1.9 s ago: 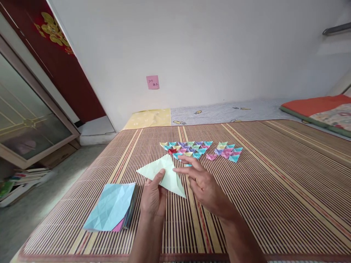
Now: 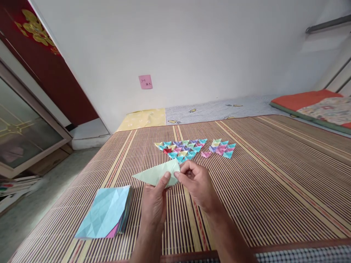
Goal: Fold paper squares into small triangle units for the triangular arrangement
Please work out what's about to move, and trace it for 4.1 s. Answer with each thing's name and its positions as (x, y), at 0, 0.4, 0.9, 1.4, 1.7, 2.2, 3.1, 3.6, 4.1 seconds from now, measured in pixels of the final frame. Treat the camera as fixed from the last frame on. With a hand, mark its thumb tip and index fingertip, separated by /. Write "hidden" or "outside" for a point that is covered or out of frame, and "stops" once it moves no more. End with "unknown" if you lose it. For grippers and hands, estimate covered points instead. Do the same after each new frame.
left hand: (171, 172)/(164, 163) (170, 171)/(160, 161) (170, 171)/(164, 165) (171, 172)/(162, 162) (172, 173)/(164, 161) (173, 174)/(168, 163) (174, 175)/(167, 163) (175, 175)/(170, 167) (173, 174)/(168, 163)
right hand: (175, 173)/(181, 178) (173, 174)/(180, 179) (173, 174)/(181, 178) (172, 172)/(178, 170) (173, 172)/(178, 173) (178, 172)/(178, 167) (177, 173)/(184, 170) (176, 174)/(179, 165) (181, 168)/(180, 177)

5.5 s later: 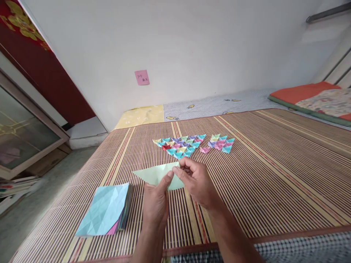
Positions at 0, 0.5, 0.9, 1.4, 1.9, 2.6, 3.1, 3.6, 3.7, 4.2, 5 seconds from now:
light green origami paper: (162, 175) (167, 170) (170, 170) (161, 171) (160, 170) (169, 173) (167, 173) stops
left hand: (173, 170)/(167, 161) (182, 173)/(178, 166) (185, 175)/(182, 168) (173, 170)/(169, 167) (172, 170)/(168, 170) (181, 172)/(176, 161) (177, 171)/(174, 161) (178, 171)/(172, 160) (178, 171)/(173, 162) (177, 172)/(173, 162) (175, 170)/(170, 159)
right hand: (172, 170)/(181, 177) (182, 160)/(187, 171) (184, 159)/(188, 169) (170, 172)/(174, 174) (170, 175)/(175, 184) (179, 163)/(184, 169) (180, 165)/(183, 156) (182, 166)/(181, 158) (180, 168)/(179, 163) (180, 170)/(182, 163) (181, 165)/(185, 168)

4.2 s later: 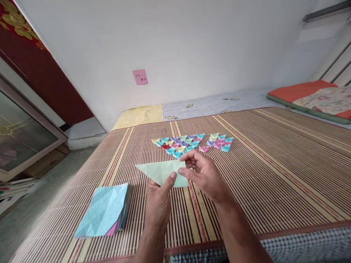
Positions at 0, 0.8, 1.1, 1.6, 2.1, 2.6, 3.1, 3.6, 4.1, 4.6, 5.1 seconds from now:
light green origami paper: (165, 173) (164, 173) (164, 172) (162, 174) (160, 174) (161, 174) (163, 173) (177, 171) (177, 177) (181, 180) (178, 177)
left hand: (176, 171)/(172, 162) (174, 170)/(168, 159) (173, 170)/(168, 160) (174, 169)/(169, 164) (173, 170)/(161, 158) (174, 170)/(163, 158) (177, 170)/(170, 163) (171, 168)/(174, 160) (177, 171)/(181, 170) (181, 179)/(185, 178) (177, 177)/(172, 175)
right hand: (178, 169)/(181, 162) (179, 164)/(183, 168) (180, 163)/(184, 167) (179, 164)/(183, 169) (177, 165)/(180, 158) (173, 168)/(177, 171) (182, 160)/(182, 170) (192, 156)/(189, 164) (181, 161)/(179, 170) (183, 163)/(180, 172) (192, 156)/(177, 160)

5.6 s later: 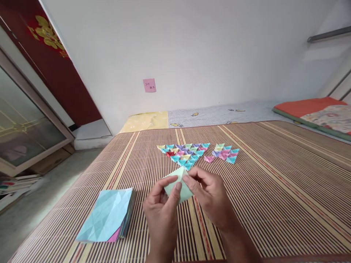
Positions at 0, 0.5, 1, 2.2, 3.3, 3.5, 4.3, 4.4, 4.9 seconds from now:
light green origami paper: (180, 184) (179, 191) (178, 191) (182, 192) (181, 195) (184, 199) (170, 181) (171, 180) (173, 180)
left hand: (180, 184)/(173, 177) (182, 182)/(179, 180) (180, 180)/(180, 184) (186, 184)/(184, 196) (186, 184)/(182, 194) (188, 187)/(184, 196) (170, 176)/(165, 177) (170, 176)/(166, 177) (173, 176)/(168, 178)
right hand: (183, 175)/(186, 188) (183, 178)/(190, 192) (186, 179)/(184, 177) (187, 182)/(189, 187) (184, 178)/(185, 183) (182, 179)/(185, 188) (166, 197)/(171, 200) (169, 193)/(175, 199) (183, 190)/(179, 189)

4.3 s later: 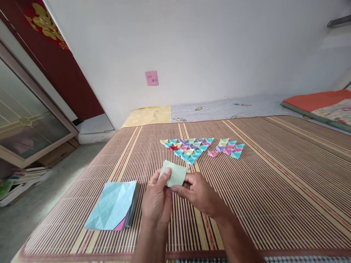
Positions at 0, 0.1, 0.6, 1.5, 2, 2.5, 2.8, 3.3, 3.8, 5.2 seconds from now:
light green origami paper: (174, 174) (175, 173) (177, 173) (182, 177) (189, 181) (191, 180) (190, 179) (188, 174) (189, 174) (176, 168)
left hand: (174, 169)/(169, 170) (175, 169)/(170, 171) (177, 169)/(172, 172) (182, 170)/(188, 175) (199, 182)/(196, 183) (201, 187)/(196, 181) (201, 181)/(197, 175) (193, 177)/(191, 177) (193, 178)/(192, 176) (186, 174)/(180, 165)
right hand: (170, 189)/(175, 193) (173, 186)/(179, 192) (187, 183)/(184, 182) (182, 174)/(182, 179) (189, 167)/(194, 177) (192, 164)/(196, 175) (192, 164)/(196, 176) (207, 162)/(198, 162) (203, 167)/(192, 167) (185, 172)/(182, 175)

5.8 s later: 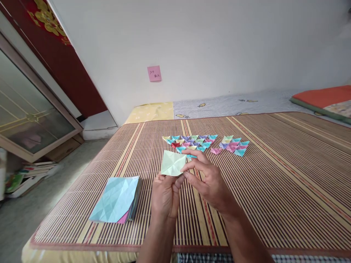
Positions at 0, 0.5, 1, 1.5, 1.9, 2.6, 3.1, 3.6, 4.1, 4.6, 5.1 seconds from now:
light green origami paper: (173, 164) (174, 163) (180, 168) (183, 168) (183, 169) (181, 167) (171, 164) (171, 164) (170, 164) (166, 167) (168, 166)
left hand: (183, 169)/(174, 171) (184, 167)/(177, 161) (189, 168)/(187, 164) (191, 169)/(189, 164) (193, 169)/(190, 162) (191, 169)/(187, 164) (182, 168)/(172, 156) (179, 169)/(171, 155) (176, 168)/(171, 164) (173, 165)/(170, 161) (178, 165)/(174, 164)
right hand: (186, 172)/(181, 175) (188, 168)/(183, 170) (191, 167)/(188, 169) (193, 167)/(189, 167) (192, 166)/(189, 166) (190, 166)/(186, 171) (185, 170)/(179, 172) (185, 170)/(178, 173) (184, 171)/(178, 174) (185, 171)/(176, 172) (185, 165)/(184, 167)

